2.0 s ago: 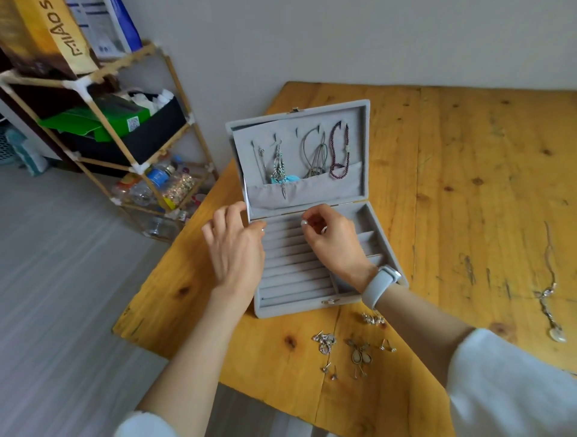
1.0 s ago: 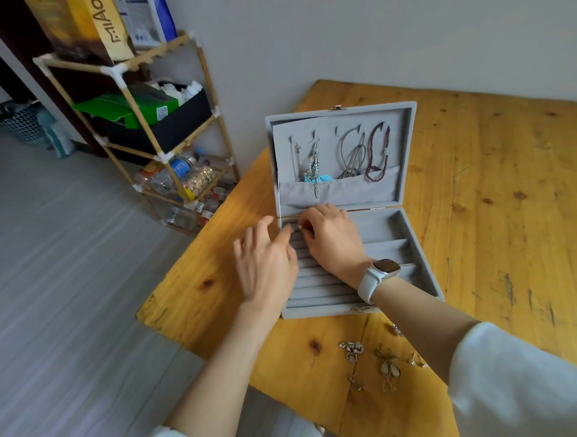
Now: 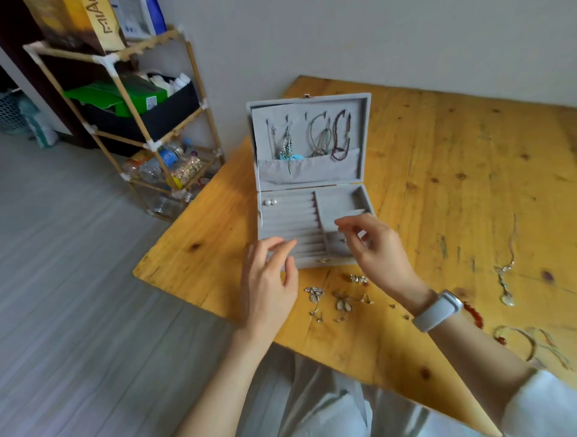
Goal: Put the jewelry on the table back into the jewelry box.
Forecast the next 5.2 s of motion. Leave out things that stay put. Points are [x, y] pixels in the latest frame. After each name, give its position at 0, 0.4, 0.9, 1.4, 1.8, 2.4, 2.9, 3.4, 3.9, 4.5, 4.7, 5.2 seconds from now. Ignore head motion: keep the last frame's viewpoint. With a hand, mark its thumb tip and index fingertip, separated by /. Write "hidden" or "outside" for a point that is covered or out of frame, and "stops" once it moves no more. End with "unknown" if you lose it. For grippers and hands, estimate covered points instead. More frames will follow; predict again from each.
gold and pearl earring: [354, 278] [354, 278] [354, 279] [341, 242] [291, 205] [294, 203] stops
gold and pearl earring: [363, 280] [363, 280] [388, 277] [385, 254] [335, 212] [339, 215] [325, 199] [303, 197] stops
left hand: [287, 254]/[292, 238] [301, 288]/[303, 272] [350, 282]/[353, 266] [338, 249]/[341, 243] [287, 201]/[290, 196] [295, 195]/[304, 191] [287, 221]/[290, 202] [285, 233]/[262, 198] [285, 231]/[262, 198] [279, 229]/[269, 200] [282, 260]/[279, 242] [307, 295]/[313, 284]
right hand: [343, 229]/[331, 223] [369, 283]/[367, 271] [392, 275]/[387, 270] [384, 251]/[384, 242] [338, 211]/[331, 206] [341, 213]/[339, 203] [327, 198]/[323, 191] [307, 193]/[301, 190] [306, 198]/[302, 196] [329, 201]/[321, 196] [342, 245]/[334, 242] [322, 295]/[322, 293]

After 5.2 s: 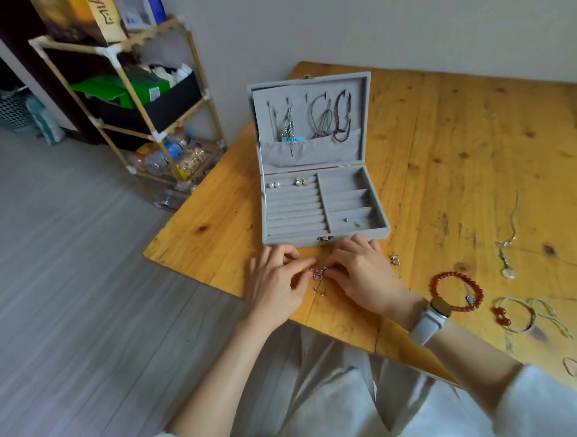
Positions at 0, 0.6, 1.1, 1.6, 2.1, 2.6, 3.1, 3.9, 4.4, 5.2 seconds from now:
silver openwork dangle earring: [316, 273] [318, 267] [285, 236] [273, 212] [273, 217] [272, 221] [272, 225] [271, 229] [271, 220] [272, 220]
silver openwork dangle earring: [321, 273] [348, 249] [347, 231] [327, 220] [312, 232] [309, 229] [308, 227] [308, 227] [308, 227] [297, 225]
left hand: [309, 270]/[315, 260] [313, 266]/[314, 266] [278, 234]/[287, 231] [272, 218]/[280, 207] [275, 219]/[279, 218] [271, 217]/[274, 216] [276, 213]/[279, 215] [273, 211]/[281, 212] [273, 207]/[277, 203] [272, 207]/[275, 204]
right hand: [324, 270]/[324, 268] [349, 246]/[346, 243] [341, 229]/[335, 227] [324, 207]/[316, 205] [310, 227]/[308, 228] [306, 217]/[302, 218] [306, 215]/[302, 216] [307, 215]/[304, 216] [307, 215]/[303, 217] [295, 217]/[289, 215]

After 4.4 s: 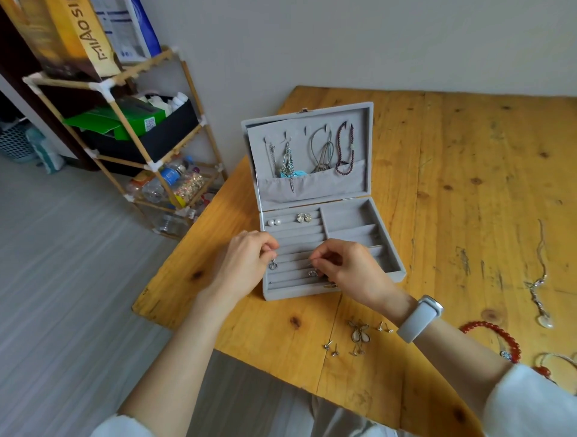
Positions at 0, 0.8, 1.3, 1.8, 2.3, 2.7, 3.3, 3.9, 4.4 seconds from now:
silver openwork dangle earring: [314, 272] [301, 271] [288, 267] [280, 262] stops
white teardrop earring: [356, 333] [356, 333] [356, 333] [356, 333] [356, 333] [356, 333] hidden hidden [305, 283]
white teardrop earring: [364, 334] [364, 334] [364, 334] [364, 334] [364, 334] [364, 334] [365, 335] [366, 336] [342, 288]
left hand: [274, 249]/[278, 244] [272, 249]/[276, 245] [270, 261]/[270, 244] [271, 263]/[269, 247] [271, 269]/[273, 252] [268, 267]/[269, 246] [366, 326]/[366, 310] [339, 319]/[345, 318] [297, 276]/[308, 272]
right hand: [312, 259]/[308, 261] [298, 261]/[292, 261] [285, 252]/[282, 255] [277, 245]/[272, 246] [290, 260]/[278, 253] [305, 256]/[290, 249] [445, 316]/[429, 306] [370, 327]/[366, 319] [355, 284]/[348, 284]

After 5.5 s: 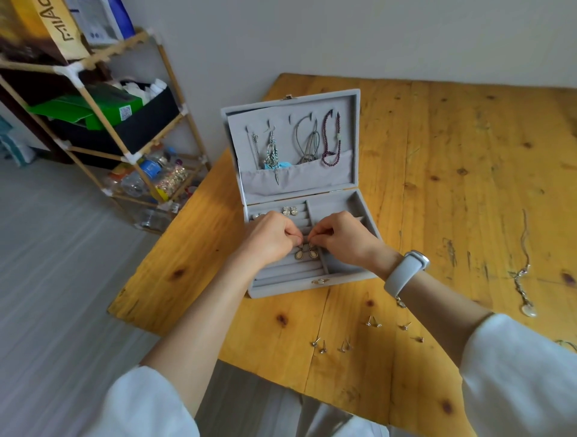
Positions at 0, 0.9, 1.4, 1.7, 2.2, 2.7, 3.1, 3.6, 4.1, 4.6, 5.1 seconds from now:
silver stud earring: [315, 342] [315, 342] [315, 342] [315, 342] [315, 342] [315, 342] [315, 342] [317, 344] [266, 285] [264, 276] [261, 278]
silver stud earring: [323, 350] [323, 350] [323, 350] [323, 350] [323, 350] [323, 350] [323, 350] [324, 349] [327, 319] [324, 298] [290, 265]
left hand: [301, 235]/[305, 235] [264, 261]/[266, 248] [264, 263]/[265, 255] [252, 261]/[256, 248] [257, 262]/[260, 253] [254, 267]/[258, 250] [303, 341]/[306, 325] [316, 345]/[315, 337] [265, 289]/[270, 284] [261, 271]/[267, 270] [263, 270]/[261, 264]
right hand: [311, 235]/[305, 239] [316, 237]/[301, 233] [316, 254]/[303, 247] [307, 253]/[293, 238] [285, 261]/[271, 248] [298, 260]/[281, 248] [332, 339]/[327, 333] [329, 345]/[338, 350] [333, 322]/[326, 320] [326, 296]/[321, 297] [295, 256]/[286, 257]

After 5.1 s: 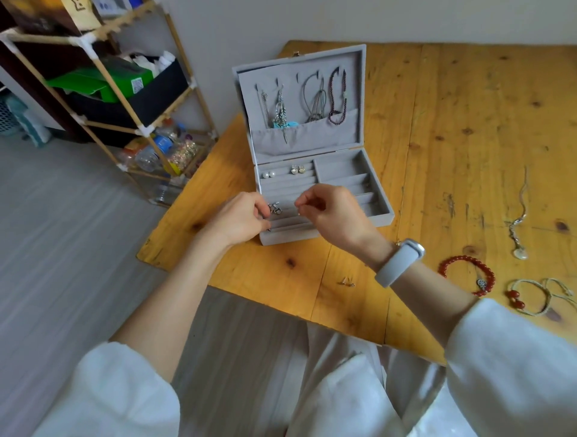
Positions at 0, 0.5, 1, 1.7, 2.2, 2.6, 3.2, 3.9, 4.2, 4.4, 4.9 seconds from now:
silver stud earring: [298, 212] [276, 227] stops
tiny thin stud earring: hidden hidden hidden hidden [344, 280] [328, 261] [286, 223] [293, 224] stops
tiny thin stud earring: hidden hidden hidden hidden [351, 284] [371, 264] [366, 269] [363, 258] [311, 209] [302, 217] [297, 222]
left hand: [273, 222]/[271, 216] [256, 232]/[259, 221] [255, 233]/[258, 223] [308, 268]/[311, 263] [341, 279]/[342, 277] [322, 261]/[327, 261] [284, 219]/[289, 225] [288, 209]/[293, 211] [275, 221]/[257, 202] stops
right hand: [302, 205]/[293, 205] [280, 218]/[271, 224] [278, 215]/[269, 221] [350, 276]/[345, 272] [360, 279]/[356, 286] [376, 275]/[369, 271] [372, 275]/[364, 271] [367, 263]/[360, 257] [318, 203]/[308, 206] [303, 213]/[300, 215] [300, 212]/[295, 216]

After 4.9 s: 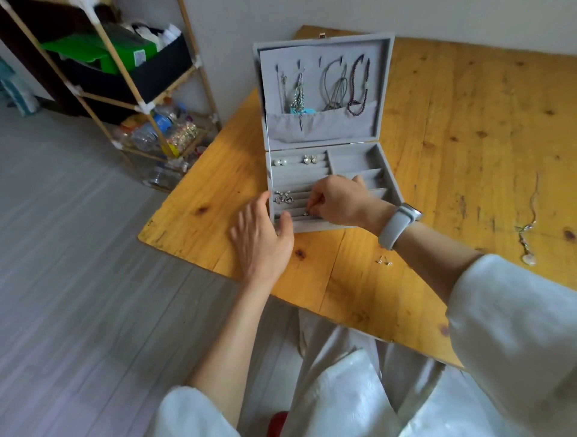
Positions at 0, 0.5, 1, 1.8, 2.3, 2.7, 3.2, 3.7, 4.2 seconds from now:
small gold stud earring: [414, 266] [414, 266] [415, 267] [334, 199] [333, 206] [330, 207] hidden hidden hidden
small gold stud earring: [427, 277] [427, 277] [428, 276] [410, 218] [379, 209] [365, 206] [337, 204] [329, 210] [332, 209]
left hand: [285, 213]/[267, 189] [318, 225]/[311, 206] [411, 266]/[413, 256] [325, 199]/[333, 192] [330, 204]/[340, 202] [330, 205]/[332, 201] [322, 220]/[324, 211] [316, 224]/[322, 211] [319, 226]/[320, 215]
right hand: [312, 203]/[307, 206] [416, 226]/[405, 224] [436, 271]/[430, 278] [405, 216]/[403, 212] [377, 206]/[373, 207] [367, 204]/[359, 203] [342, 196]/[334, 198] [333, 196]/[332, 202] [336, 198]/[335, 197]

